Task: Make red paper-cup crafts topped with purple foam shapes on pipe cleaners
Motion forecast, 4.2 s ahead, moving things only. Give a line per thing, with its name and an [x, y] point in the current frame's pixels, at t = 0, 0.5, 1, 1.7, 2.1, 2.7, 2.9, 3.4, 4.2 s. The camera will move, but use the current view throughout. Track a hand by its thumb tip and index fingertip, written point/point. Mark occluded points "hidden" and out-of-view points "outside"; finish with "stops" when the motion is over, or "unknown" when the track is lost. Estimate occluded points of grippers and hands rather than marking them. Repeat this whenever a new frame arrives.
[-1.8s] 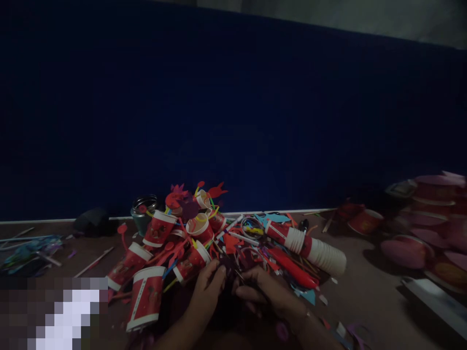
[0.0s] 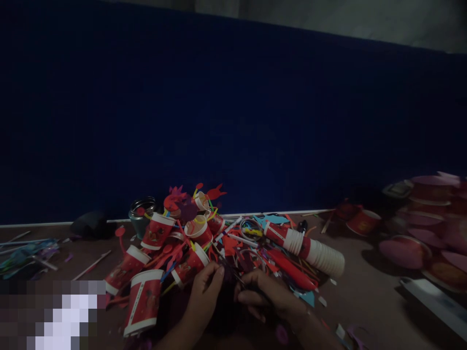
black-handled scissors: [243, 284] [243, 285] [240, 283] [239, 282] [240, 282] [241, 283] [242, 283] [254, 256] [261, 258]
dark purple foam shape: [228, 274] [228, 278] [225, 275] [226, 275] [226, 275] [226, 273] [226, 273] [237, 290] [231, 282]
left hand: [224, 267]/[218, 283] [224, 268]/[217, 284] [221, 264]/[217, 281] [222, 265]/[218, 283] [221, 264]/[218, 282] [220, 264]/[218, 280] [220, 265]/[218, 281] [237, 292]/[235, 311] [220, 282]/[230, 274]
right hand: [237, 296]/[236, 301] [237, 299]/[238, 302] [232, 302]/[232, 296] [231, 297]/[233, 296] [231, 296]/[235, 297] [233, 298]/[236, 300] [234, 298]/[237, 300] [247, 260]/[244, 251] [252, 251]/[250, 250]

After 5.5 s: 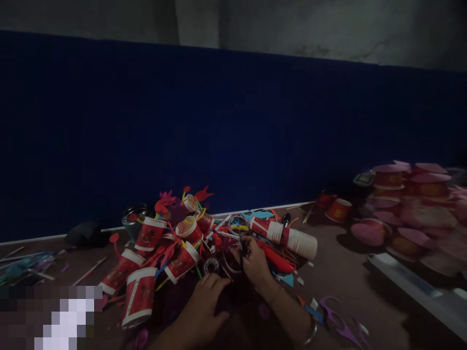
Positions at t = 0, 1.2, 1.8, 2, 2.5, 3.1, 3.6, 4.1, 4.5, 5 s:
black-handled scissors: [245, 250] [235, 250] [233, 249] [232, 242] [230, 245] [227, 249] stops
dark purple foam shape: [228, 290] [223, 260] [217, 255] [217, 254] [218, 256] [218, 255] [215, 254] [218, 257] [218, 269] [219, 274]
left hand: [222, 316]/[234, 284] [214, 261]/[211, 254] [214, 260]/[208, 260] [215, 259]/[210, 262] [216, 258]/[211, 265] [214, 258]/[210, 265] [211, 258]/[208, 260] [213, 258]/[210, 266] [214, 261]/[214, 253] [212, 262]/[214, 259]
right hand: [234, 249]/[238, 240] [246, 266]/[240, 265] [245, 263]/[240, 258] [243, 257]/[241, 251] [235, 270]/[232, 268] [233, 295]/[225, 283] [222, 296]/[208, 296] [231, 250]/[231, 254] [227, 273]/[222, 277] [228, 282]/[217, 270]

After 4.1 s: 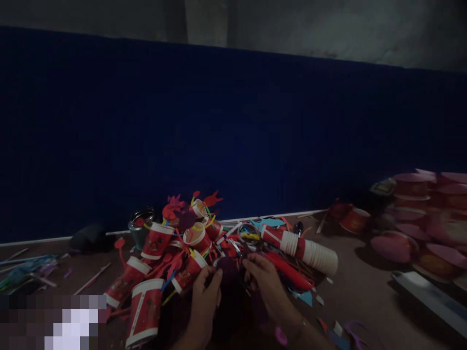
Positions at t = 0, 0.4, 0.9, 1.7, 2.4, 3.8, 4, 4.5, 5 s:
dark purple foam shape: [228, 269] [228, 282] [230, 287] [228, 294] [228, 294] hidden hidden hidden hidden
red paper cup: [272, 236] [272, 236] [272, 236] [270, 235] [269, 223] [232, 279] [222, 263] [225, 266] [226, 268]
left hand: [224, 269]/[220, 279] [224, 273]/[224, 264] [222, 274]/[224, 271] [211, 266]/[219, 267] unknown
right hand: [242, 261]/[242, 265] [238, 287]/[233, 291] [239, 297]/[226, 282] [274, 242]/[271, 228] [265, 230]/[270, 213] [250, 291]/[222, 257] [250, 256]/[238, 238] [255, 265]/[243, 246] [260, 276]/[241, 248]

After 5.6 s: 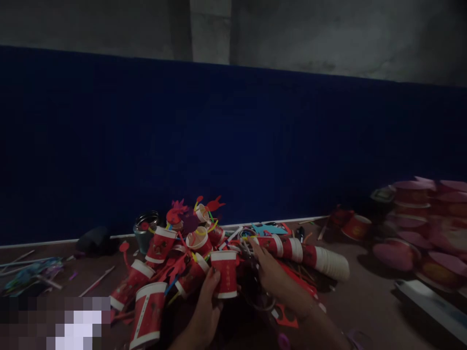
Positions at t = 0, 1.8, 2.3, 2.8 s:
black-handled scissors: [253, 264] [256, 285] stops
red paper cup: [225, 273] [221, 267] stops
left hand: [217, 272]/[217, 264] [223, 275]/[220, 272] stops
right hand: [259, 268]/[248, 237] [251, 283]/[236, 287] [249, 283]/[239, 285] [250, 289]/[242, 293]

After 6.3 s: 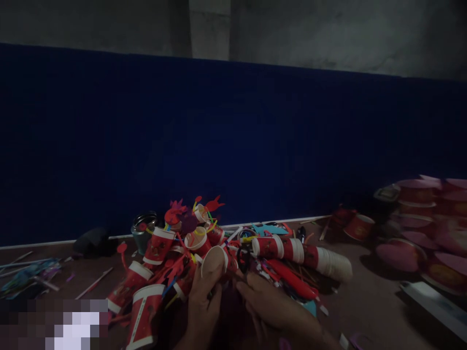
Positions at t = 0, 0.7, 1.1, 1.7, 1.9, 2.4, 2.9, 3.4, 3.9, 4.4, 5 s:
black-handled scissors: [252, 291] [253, 290] [246, 291] [252, 290] [268, 254] [249, 280] [255, 273] [258, 285] [256, 297] [265, 294] [256, 300]
red paper cup: [220, 264] [221, 266] [221, 266] [223, 269] [223, 274] [226, 276] [228, 278] [229, 280] [229, 273] [224, 268] [222, 268]
left hand: [219, 282]/[223, 267] [219, 284]/[227, 269] [221, 283]/[228, 268] [218, 284]/[226, 272] [217, 282]/[208, 258] [236, 287]/[215, 256] [237, 294]/[225, 262] [242, 297]/[226, 262] [232, 287]/[228, 275] [220, 280]/[222, 274] [222, 279]/[222, 278]
right hand: [238, 284]/[232, 294] [238, 280]/[245, 309] [242, 281]/[238, 294] [247, 286]/[250, 314] [252, 268]/[247, 267] [235, 278]/[231, 269] [238, 274]/[236, 267] [246, 285]/[239, 282] [247, 286]/[237, 282] [256, 293]/[245, 289] [252, 300]/[234, 288]

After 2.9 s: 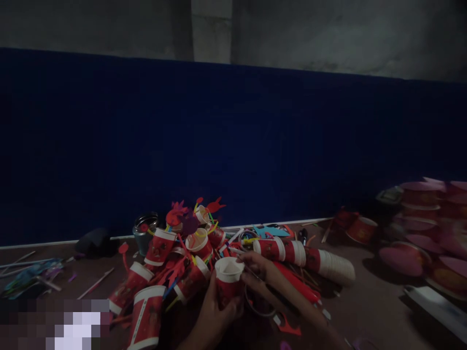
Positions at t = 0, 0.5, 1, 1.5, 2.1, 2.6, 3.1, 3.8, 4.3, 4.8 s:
black-handled scissors: [256, 275] [259, 287] [257, 299] [266, 297] [257, 302] [264, 313] [262, 303] [258, 289] [280, 256] [254, 279]
red paper cup: [229, 280] [230, 282] [230, 275] [225, 270] [223, 269] [225, 275] [227, 274] [231, 277] [220, 273] [215, 272]
left hand: [238, 296]/[226, 264] [243, 299]/[227, 263] [233, 289]/[229, 277] [221, 281]/[223, 276] [223, 280]/[223, 280] [225, 286]/[225, 281] [227, 287]/[224, 279] [225, 278]/[219, 261] [210, 273]/[202, 258] [203, 277]/[195, 262]
right hand: [239, 276]/[237, 268] [247, 287]/[240, 284] [248, 288]/[238, 283] [257, 295]/[246, 291] [253, 302]/[235, 290] [238, 287]/[230, 306] unknown

